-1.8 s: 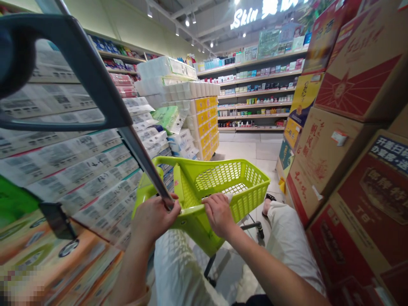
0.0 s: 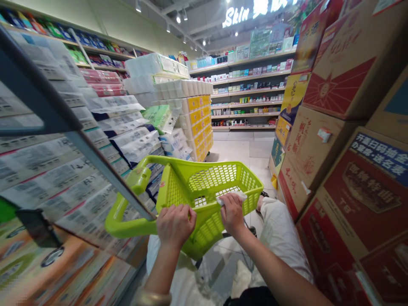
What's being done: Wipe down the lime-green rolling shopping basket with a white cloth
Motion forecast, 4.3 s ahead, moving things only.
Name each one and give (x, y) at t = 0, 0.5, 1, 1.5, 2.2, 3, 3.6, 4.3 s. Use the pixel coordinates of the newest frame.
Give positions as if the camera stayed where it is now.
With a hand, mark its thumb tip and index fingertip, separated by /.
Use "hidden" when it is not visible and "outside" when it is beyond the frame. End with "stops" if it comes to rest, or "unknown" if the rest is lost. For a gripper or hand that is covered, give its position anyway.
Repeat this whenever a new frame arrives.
lime-green rolling shopping basket: (196, 199) (195, 200) (194, 203) stops
white cloth: (231, 198) (227, 198) (215, 200) (224, 199) (226, 200) (200, 206) (204, 207) (209, 205)
right hand: (221, 208)/(215, 201) (221, 207)/(214, 201) (217, 205)/(210, 194) (217, 206)/(211, 203) (216, 206)/(212, 204) (193, 213)/(188, 210) (198, 214)/(193, 209) (203, 211)/(198, 208)

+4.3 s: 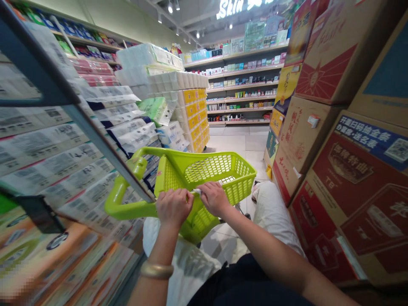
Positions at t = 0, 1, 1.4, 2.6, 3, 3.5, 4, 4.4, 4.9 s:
lime-green rolling shopping basket: (192, 187) (191, 187) (191, 188) (192, 188) (191, 186) (192, 186) (192, 187) (191, 185) (194, 178)
white cloth: (207, 188) (200, 191) (223, 183) (221, 182) (208, 185) (207, 187) (206, 188) (231, 179) (236, 175)
right hand: (202, 193)/(197, 191) (197, 195)/(192, 193) (215, 187)/(212, 189) (213, 186)/(211, 189) (205, 191)/(201, 191) (203, 193)/(199, 191) (203, 194)/(197, 192) (222, 185)/(218, 184) (228, 179)/(224, 178)

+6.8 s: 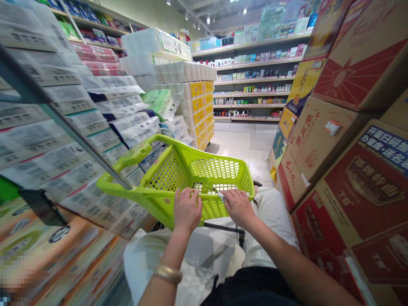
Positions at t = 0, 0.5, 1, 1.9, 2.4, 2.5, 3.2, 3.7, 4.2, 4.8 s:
lime-green rolling shopping basket: (191, 185) (191, 188) (191, 189) (189, 191) stops
white cloth: (229, 196) (212, 198) (220, 201) (211, 204) (239, 205) (229, 205) (236, 203) (230, 203) (224, 202) (240, 203)
left hand: (198, 198)/(200, 191) (196, 202)/(199, 198) (196, 203)/(199, 199) (196, 208)/(198, 203) (198, 209)/(199, 205) stops
right hand: (226, 199)/(221, 194) (208, 203)/(204, 199) (214, 207)/(210, 202) (206, 211)/(202, 205) (233, 210)/(226, 203) (220, 211)/(215, 204) (229, 209)/(222, 202) (225, 210)/(218, 203) (215, 210)/(210, 203) (235, 208)/(227, 200)

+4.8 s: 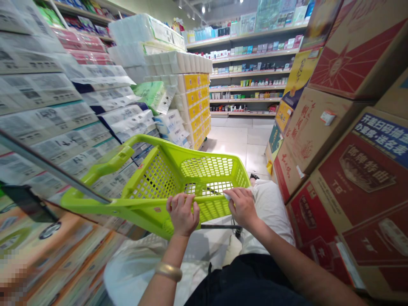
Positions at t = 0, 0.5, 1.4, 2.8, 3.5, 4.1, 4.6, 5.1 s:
lime-green rolling shopping basket: (181, 187) (180, 185) (181, 185) (193, 180) (204, 165) (208, 165) (217, 162) (209, 161)
white cloth: (235, 195) (221, 192) (229, 191) (250, 195) (250, 190) (254, 193) (252, 195) (220, 196)
left hand: (194, 202)/(195, 197) (193, 202)/(195, 196) (194, 202)/(196, 195) (204, 199)/(204, 191) (204, 185)/(206, 176) (208, 186)/(211, 177) (208, 179)/(211, 171) (206, 189)/(210, 180)
right hand: (230, 199)/(222, 192) (215, 201)/(208, 194) (223, 199)/(216, 192) (246, 199)/(238, 192) (245, 195)/(237, 184) (250, 198)/(241, 188) (247, 202)/(240, 187) (220, 209)/(210, 191)

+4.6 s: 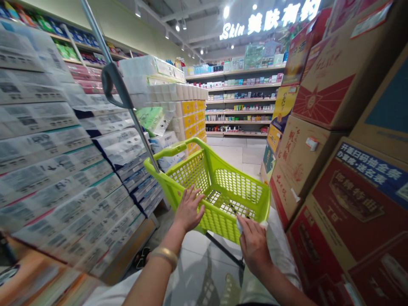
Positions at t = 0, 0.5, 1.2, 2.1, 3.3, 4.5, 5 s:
lime-green rolling shopping basket: (212, 187) (204, 186) (201, 186) (197, 187) (190, 190) (193, 190) (194, 190)
white cloth: (249, 224) (214, 226) (222, 224) (233, 210) (229, 210) (228, 213) (236, 209)
left hand: (202, 205)/(206, 197) (200, 218)/(205, 206) (200, 218)/(202, 206) (190, 218)/(193, 212) (188, 223)/(190, 213) stops
right hand: (245, 233)/(236, 216) (214, 242)/(204, 221) (217, 232)/(208, 225) (224, 217)/(219, 214) (221, 216)/(216, 213) (218, 224)/(212, 218) (227, 215)/(222, 210)

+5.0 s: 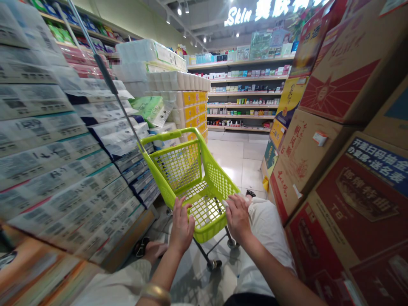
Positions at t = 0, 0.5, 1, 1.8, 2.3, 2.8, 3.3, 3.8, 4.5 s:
lime-green rolling shopping basket: (194, 183) (193, 183) (193, 183) (193, 183) (193, 183) (193, 184) (192, 184) (193, 183) (185, 190)
white cloth: (236, 203) (235, 203) (223, 211) (232, 204) (237, 203) (237, 203) (229, 205) (231, 209) (218, 218)
left hand: (190, 216)/(192, 207) (189, 216)/(192, 207) (188, 216)/(191, 208) (188, 216)/(190, 207) (188, 216)/(190, 207) (188, 216)/(191, 207) (187, 217)/(190, 207) (179, 218)/(185, 208) (204, 214)/(207, 209)
right hand: (227, 210)/(221, 204) (227, 210)/(221, 207) (215, 224)/(208, 219) (222, 214)/(216, 209) (227, 211)/(221, 206) (226, 212)/(219, 207) (221, 216)/(214, 214) (225, 215)/(219, 214) (209, 242)/(199, 232)

